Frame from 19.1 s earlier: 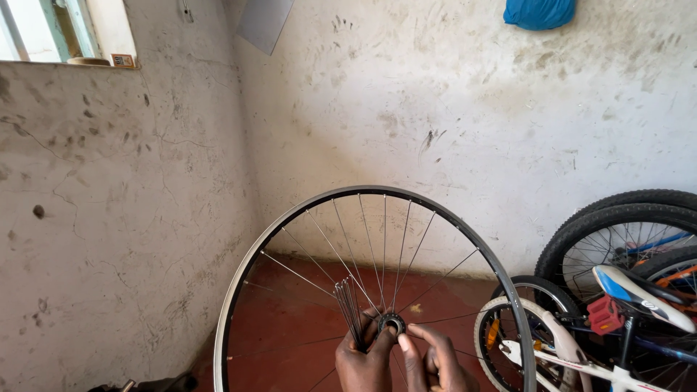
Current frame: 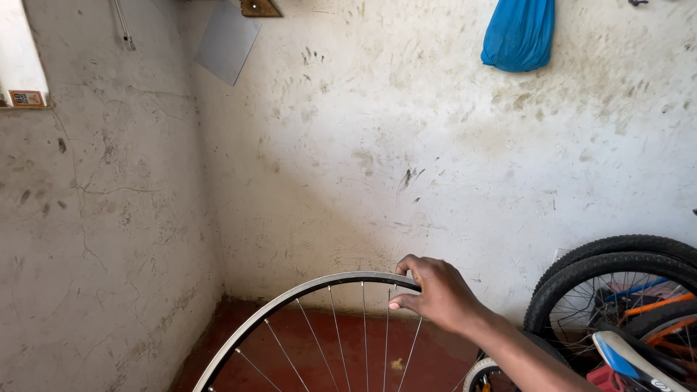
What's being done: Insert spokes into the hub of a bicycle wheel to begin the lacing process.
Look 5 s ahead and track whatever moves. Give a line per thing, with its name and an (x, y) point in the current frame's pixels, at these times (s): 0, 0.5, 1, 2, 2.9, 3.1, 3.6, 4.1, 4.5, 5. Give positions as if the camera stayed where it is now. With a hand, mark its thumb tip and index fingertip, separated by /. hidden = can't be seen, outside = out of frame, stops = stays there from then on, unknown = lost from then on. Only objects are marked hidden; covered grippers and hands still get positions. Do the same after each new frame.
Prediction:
right hand: (394, 306)/(399, 278) (388, 303)/(404, 278) (384, 303)/(402, 277) (397, 290)/(397, 277) stops

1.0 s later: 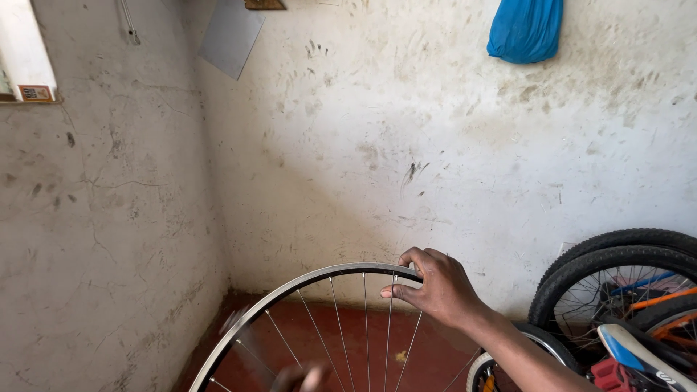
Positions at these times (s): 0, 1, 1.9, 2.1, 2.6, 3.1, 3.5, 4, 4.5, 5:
right hand: (385, 295)/(403, 270) (399, 283)/(398, 270) (399, 278)/(398, 268) (399, 278)/(399, 268) (399, 278)/(399, 268) (399, 279)/(399, 272) (399, 279)/(399, 272) (402, 282)/(400, 272) (403, 275)/(399, 271) (379, 250)/(396, 266)

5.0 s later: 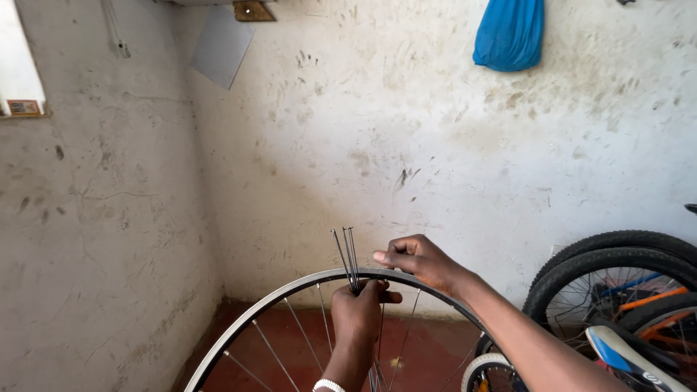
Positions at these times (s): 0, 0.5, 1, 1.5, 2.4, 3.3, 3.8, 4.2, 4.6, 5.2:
left hand: (380, 284)/(393, 291) (393, 288)/(394, 292) (381, 278)/(391, 285) (388, 282)/(397, 285) (396, 282)/(396, 287) (394, 289)/(396, 293) (395, 287)/(392, 293) stops

